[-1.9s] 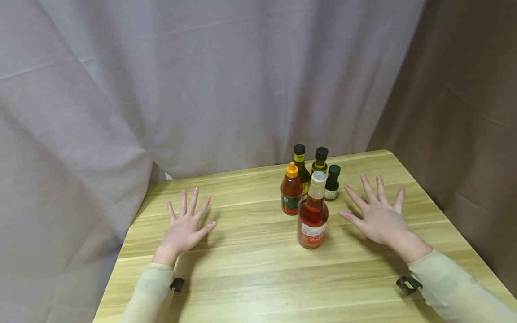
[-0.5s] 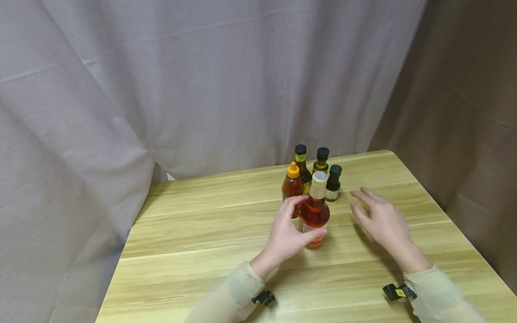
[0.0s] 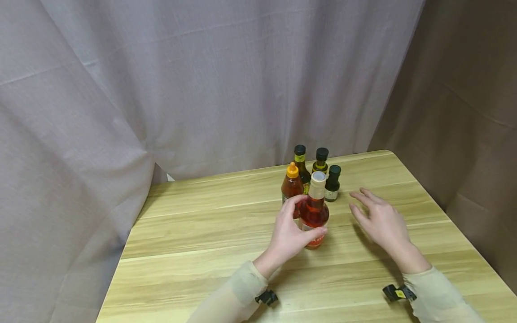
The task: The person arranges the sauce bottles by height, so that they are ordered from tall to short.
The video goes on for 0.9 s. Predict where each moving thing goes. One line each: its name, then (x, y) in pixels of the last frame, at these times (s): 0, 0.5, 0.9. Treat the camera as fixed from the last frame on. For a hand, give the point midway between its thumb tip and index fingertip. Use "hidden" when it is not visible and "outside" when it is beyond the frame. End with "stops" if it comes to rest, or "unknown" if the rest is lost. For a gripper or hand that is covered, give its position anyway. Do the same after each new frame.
tall red bottle with cream cap: (314, 216) (312, 217) (289, 214)
left hand: (325, 211) (323, 212) (299, 209)
right hand: (358, 199) (344, 194) (318, 187)

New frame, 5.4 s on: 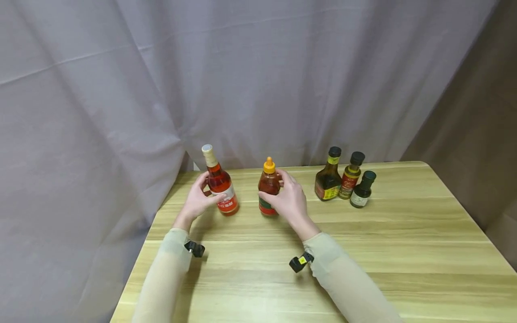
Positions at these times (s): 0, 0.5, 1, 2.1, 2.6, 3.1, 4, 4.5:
red squeeze bottle with orange cap: (269, 188) (256, 187) (251, 186) stops
left hand: (231, 182) (230, 182) (230, 183) (230, 182) (230, 182) (229, 182) (220, 175) (238, 180)
right hand: (276, 181) (262, 179) (256, 180) (259, 187) (258, 187) (258, 187) (277, 185) (323, 172)

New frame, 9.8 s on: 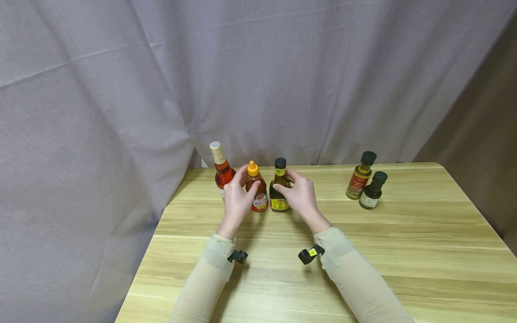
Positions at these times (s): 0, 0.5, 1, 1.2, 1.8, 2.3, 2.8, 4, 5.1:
right hand: (286, 177) (286, 178) (287, 179) (288, 179) (288, 179) (288, 179) (288, 179) (292, 179) (372, 158)

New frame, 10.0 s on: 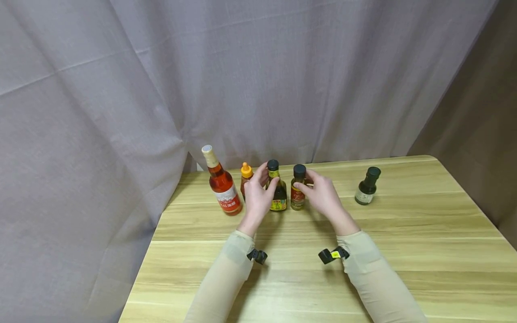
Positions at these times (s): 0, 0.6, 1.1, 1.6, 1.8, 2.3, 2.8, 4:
right hand: (305, 178) (305, 177) (304, 177) (304, 177) (304, 177) (304, 178) (309, 178) (387, 183)

